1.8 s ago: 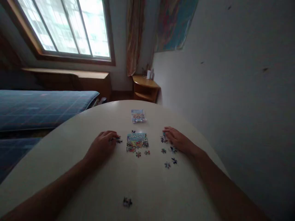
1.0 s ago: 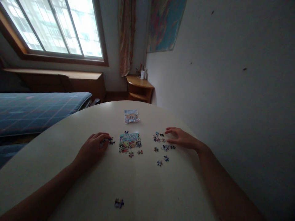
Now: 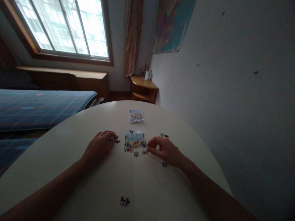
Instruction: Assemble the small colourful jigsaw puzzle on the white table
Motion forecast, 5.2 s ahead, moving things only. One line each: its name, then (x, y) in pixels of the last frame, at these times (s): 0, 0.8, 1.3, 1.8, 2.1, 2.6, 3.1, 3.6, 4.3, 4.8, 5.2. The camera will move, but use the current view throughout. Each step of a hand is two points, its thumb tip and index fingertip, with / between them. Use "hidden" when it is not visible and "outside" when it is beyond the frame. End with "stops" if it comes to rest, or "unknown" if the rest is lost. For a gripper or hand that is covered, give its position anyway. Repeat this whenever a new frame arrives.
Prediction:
blue and white jigsaw piece: (147, 148) (134, 163) stops
dark blue patterned jigsaw piece: (176, 148) (176, 148) (176, 148) (170, 150) (167, 151) (169, 151) (168, 153) (143, 149) (136, 148) stops
left hand: (114, 139)/(116, 137) (113, 139)/(116, 137) (114, 139)/(116, 137) (114, 140)/(116, 137) (114, 139)/(116, 137) (114, 140)/(116, 137) (114, 140)/(116, 137) (125, 148)/(130, 147) (127, 154)/(134, 153) stops
right hand: (147, 149)/(147, 148) (138, 161)/(138, 161) (172, 142)/(172, 143) (173, 150)/(171, 150) (171, 151)/(169, 151) (173, 154)/(170, 150) (171, 156)/(169, 154) (144, 149)/(143, 148) (139, 149)/(136, 147) (138, 148)/(135, 147) (140, 153)/(134, 150)

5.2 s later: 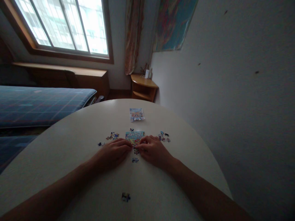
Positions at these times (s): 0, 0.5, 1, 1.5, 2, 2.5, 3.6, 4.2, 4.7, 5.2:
left hand: (127, 151)/(133, 152) (127, 151)/(133, 152) (127, 152)/(135, 150) (128, 154)/(136, 151) (128, 154)/(137, 151) (129, 154)/(140, 150) (130, 154)/(138, 152) stops
right hand: (140, 151)/(135, 148) (142, 153)/(137, 152) (138, 154)/(138, 152) (138, 153)/(138, 150) (138, 152)/(139, 149) (140, 153)/(138, 152) (165, 155)/(163, 150) (164, 149)/(164, 149) (157, 152)/(154, 149) (147, 151)/(146, 148)

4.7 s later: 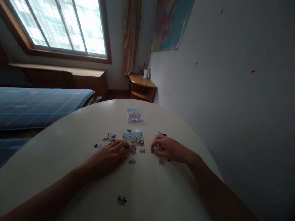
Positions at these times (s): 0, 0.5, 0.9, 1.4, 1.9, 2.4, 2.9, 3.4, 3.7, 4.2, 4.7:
right hand: (155, 152)/(151, 150) (144, 152)/(143, 149) (143, 152)/(144, 150) (143, 148)/(143, 147) (144, 148)/(143, 146) (155, 146)/(154, 143) (152, 152)/(151, 150) (145, 149)/(144, 147) (144, 148)/(142, 147) (144, 144)/(144, 145) (144, 148)/(146, 149)

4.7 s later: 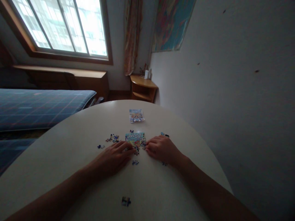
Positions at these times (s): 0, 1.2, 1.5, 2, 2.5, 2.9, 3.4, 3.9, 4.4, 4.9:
right hand: (147, 149)/(149, 150) (148, 148)/(146, 146) (160, 136)/(158, 131) (162, 137)/(158, 136) (167, 137)/(165, 136) (162, 144)/(158, 140) (163, 142)/(160, 136) (164, 139)/(162, 137) (164, 139)/(164, 137) (164, 139)/(163, 140)

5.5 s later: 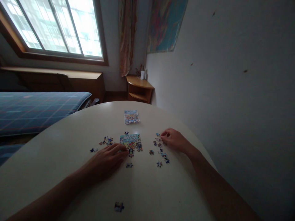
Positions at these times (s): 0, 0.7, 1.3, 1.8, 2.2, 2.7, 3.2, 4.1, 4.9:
dark multicoloured jigsaw piece: (151, 152) (151, 152) (151, 152) (151, 152) (151, 152) (145, 154) (144, 152) (141, 152) (140, 152)
right hand: (162, 138)/(161, 138) (161, 142)/(161, 143) (167, 158)/(169, 154) (160, 154)/(164, 152) (152, 156)/(151, 152) (147, 157)/(145, 154) (149, 152)/(142, 152) (142, 152)/(141, 151) (143, 155)/(141, 153)

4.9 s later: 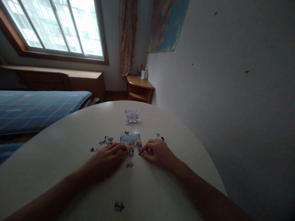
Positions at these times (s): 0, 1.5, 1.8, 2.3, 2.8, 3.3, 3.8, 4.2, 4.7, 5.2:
pink and blue jigsaw piece: (160, 143) (160, 143) (160, 143) (160, 143) (160, 143) (160, 143) (160, 143) (160, 145) (158, 144) (143, 154)
right hand: (143, 155)/(141, 153) (159, 142)/(157, 142) (161, 141)/(159, 141) (160, 141)/(158, 140) (161, 143)/(161, 143) (163, 144)/(162, 143) (161, 143)/(160, 143) (160, 146)/(160, 146) (159, 145)/(158, 145) (145, 155)/(143, 155)

